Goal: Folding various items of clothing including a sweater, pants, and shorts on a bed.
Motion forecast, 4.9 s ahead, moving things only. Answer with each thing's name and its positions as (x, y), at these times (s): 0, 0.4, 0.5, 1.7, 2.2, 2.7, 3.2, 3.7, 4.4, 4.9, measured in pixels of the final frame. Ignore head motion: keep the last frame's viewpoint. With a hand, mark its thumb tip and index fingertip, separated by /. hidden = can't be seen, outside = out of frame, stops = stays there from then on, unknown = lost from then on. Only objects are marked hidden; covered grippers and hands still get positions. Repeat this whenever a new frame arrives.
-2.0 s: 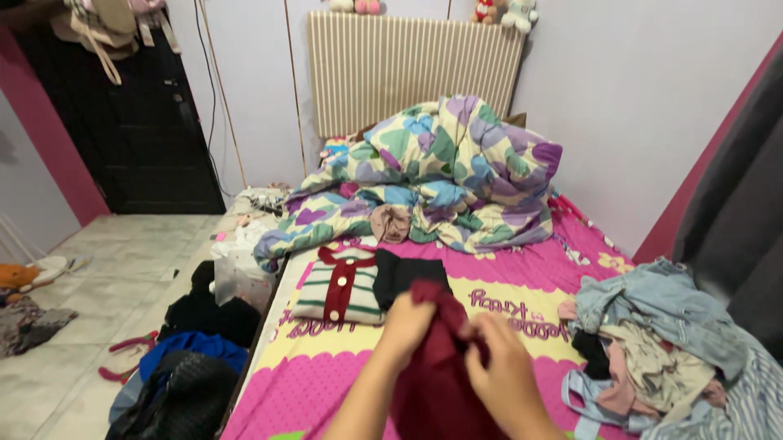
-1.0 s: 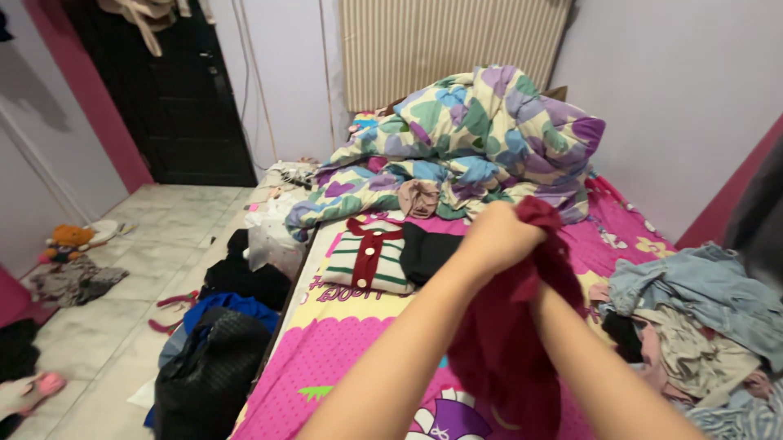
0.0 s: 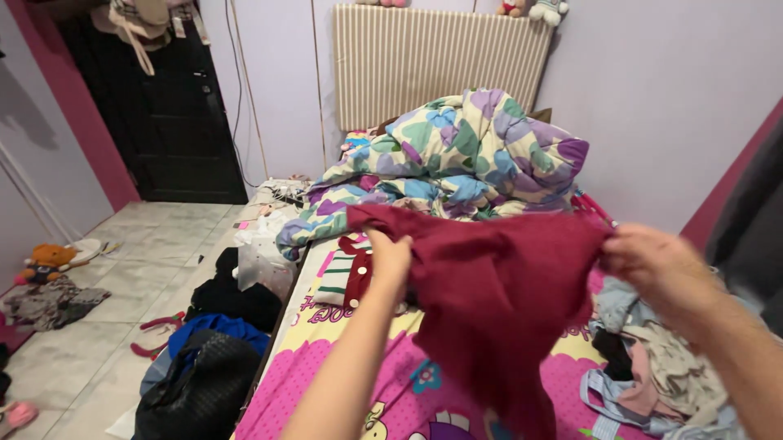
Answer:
maroon pants: (489, 287) (496, 258) (475, 252) (471, 389) (482, 359) (490, 376) (483, 368) (492, 377) (484, 369) (524, 326)
left hand: (410, 236)/(364, 218) (379, 189)/(356, 164) (375, 186)/(351, 176) (483, 344)/(421, 303) (468, 286)/(437, 286) (450, 324)/(443, 323) (433, 306)/(462, 305) (481, 307)/(496, 307) (478, 295)/(482, 288) (516, 361)/(482, 288)
right hand: (610, 245)/(596, 245) (725, 228)/(727, 249) (753, 252)/(768, 277) (512, 315)/(530, 313) (500, 311)/(473, 325) (544, 339)/(518, 327) (561, 336)/(604, 325) (505, 353)/(505, 350) (507, 351)/(505, 335) (576, 264)/(575, 268)

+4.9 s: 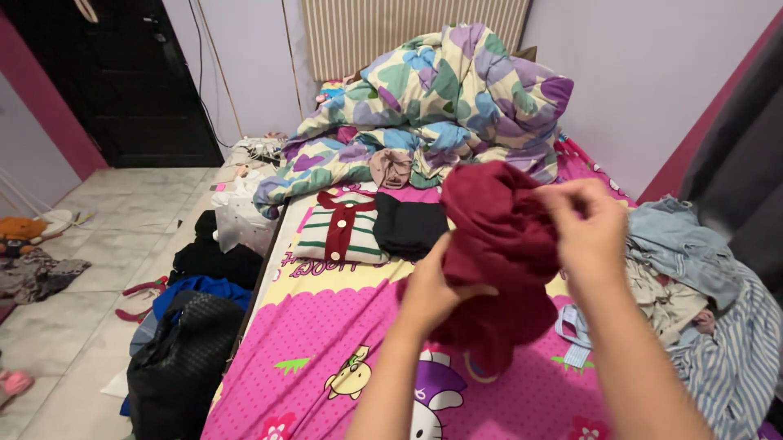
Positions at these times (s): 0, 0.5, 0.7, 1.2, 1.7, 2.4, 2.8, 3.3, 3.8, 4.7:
maroon pants: (499, 257) (421, 257) (433, 206) (444, 239) (457, 213) (487, 178) (485, 194) (421, 170) (497, 88) (578, 41)
left hand: (491, 290)/(458, 223) (322, 214)/(321, 207) (322, 158)/(276, 150) (452, 168)/(489, 151) (415, 113)/(399, 97) outside outside/(452, 28) outside outside outside
right hand: (551, 192)/(550, 195) outside/(769, 226) (700, 275)/(689, 271) (541, 162)/(487, 174) (503, 142)/(502, 151) (596, 15)/(572, 33) (533, 149)/(530, 128) (479, 60)/(472, 51) outside outside

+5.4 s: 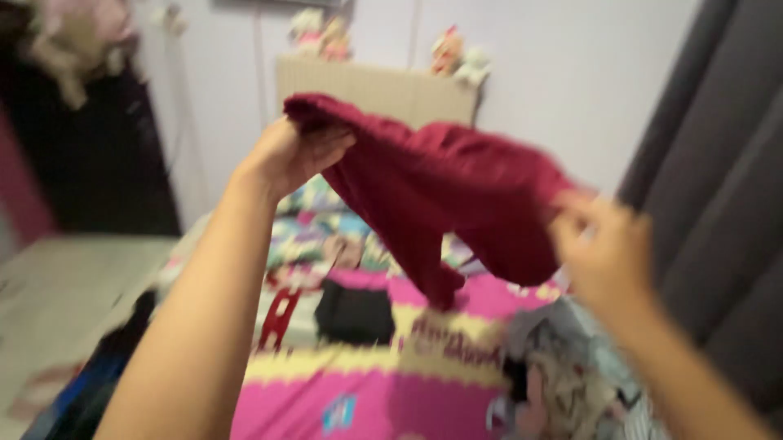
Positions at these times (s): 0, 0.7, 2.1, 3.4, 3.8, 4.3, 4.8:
maroon pants: (447, 196) (323, 435) (323, 407) (312, 421) (331, 391) (323, 408) (325, 418)
left hand: (307, 114)/(335, 115) outside outside outside outside outside (374, 409)/(382, 423)
right hand: (560, 219)/(556, 207) outside (419, 384)/(424, 386) (435, 370)/(438, 383) (473, 331)/(476, 329) (406, 405)/(403, 411) (425, 423)/(429, 423)

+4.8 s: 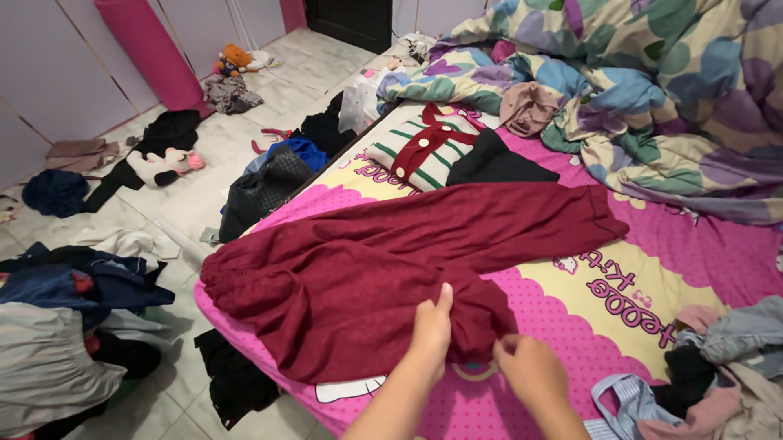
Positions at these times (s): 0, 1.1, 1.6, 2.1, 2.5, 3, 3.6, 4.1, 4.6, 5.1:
maroon pants: (398, 269) (398, 269) (387, 271) (394, 274) (397, 273) (398, 273) (397, 277) (401, 277) (408, 272) (411, 281)
left hand: (447, 290)/(452, 307) (460, 270)/(457, 283) (467, 244)/(460, 254) (504, 268)/(501, 268) (493, 284)/(475, 292) (490, 255)/(508, 278) (556, 333)/(515, 268) (573, 281)/(568, 288) (574, 203)/(569, 204) (615, 259)/(566, 282)
right hand: (498, 336)/(505, 339) (520, 294)/(532, 287) (559, 316)/(564, 302) (532, 312)/(545, 289) (564, 329)/(546, 327) (525, 354)/(544, 313) (591, 287)/(580, 281) (544, 323)/(553, 302) (625, 293)/(620, 292) (617, 290)/(615, 283)

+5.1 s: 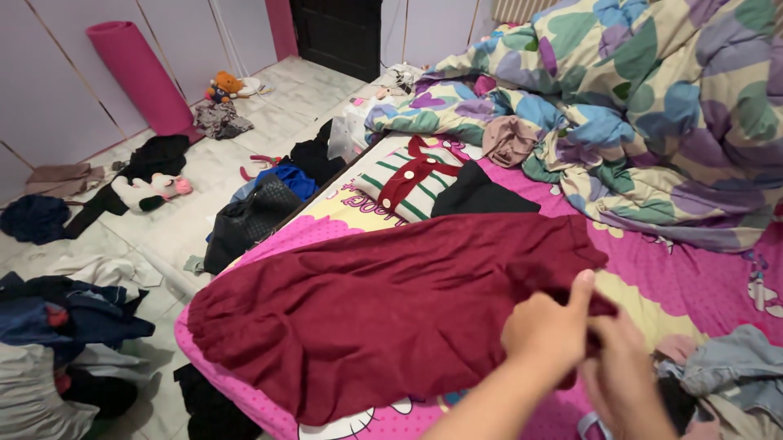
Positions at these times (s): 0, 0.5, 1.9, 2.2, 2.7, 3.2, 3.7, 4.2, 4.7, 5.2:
maroon pants: (398, 306) (394, 300) (391, 302) (393, 290) (389, 288) (387, 288) (398, 287) (402, 314) (371, 206) outside
left hand: (591, 286)/(547, 308) (556, 287)/(520, 264) (538, 303)/(529, 294) (509, 345)/(516, 337) (548, 319)/(539, 294) (545, 301)/(544, 292) (512, 251)/(545, 216) (278, 330)/(244, 326) (319, 149)/(316, 82) unknown
right hand: (597, 316)/(595, 308) (572, 303)/(561, 294) (558, 305)/(555, 303) (592, 295)/(596, 290) (591, 306)/(584, 282) (608, 312)/(606, 298) (675, 262)/(658, 257) (402, 299)/(405, 276) (331, 112)/(344, 90) unknown

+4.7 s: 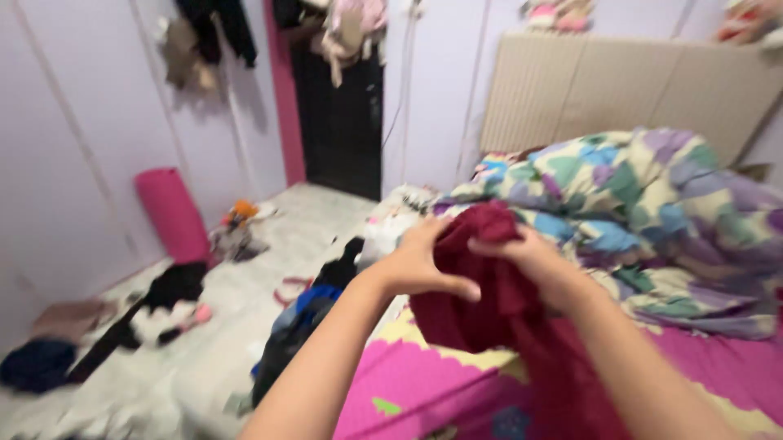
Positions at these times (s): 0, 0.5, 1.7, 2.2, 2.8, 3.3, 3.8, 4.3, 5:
maroon pants: (514, 312) (665, 158) outside (780, 69) outside outside (774, 89) outside (725, 99)
left hand: (464, 272)/(456, 227) outside outside outside outside outside outside outside outside
right hand: (479, 248)/(474, 230) outside unknown

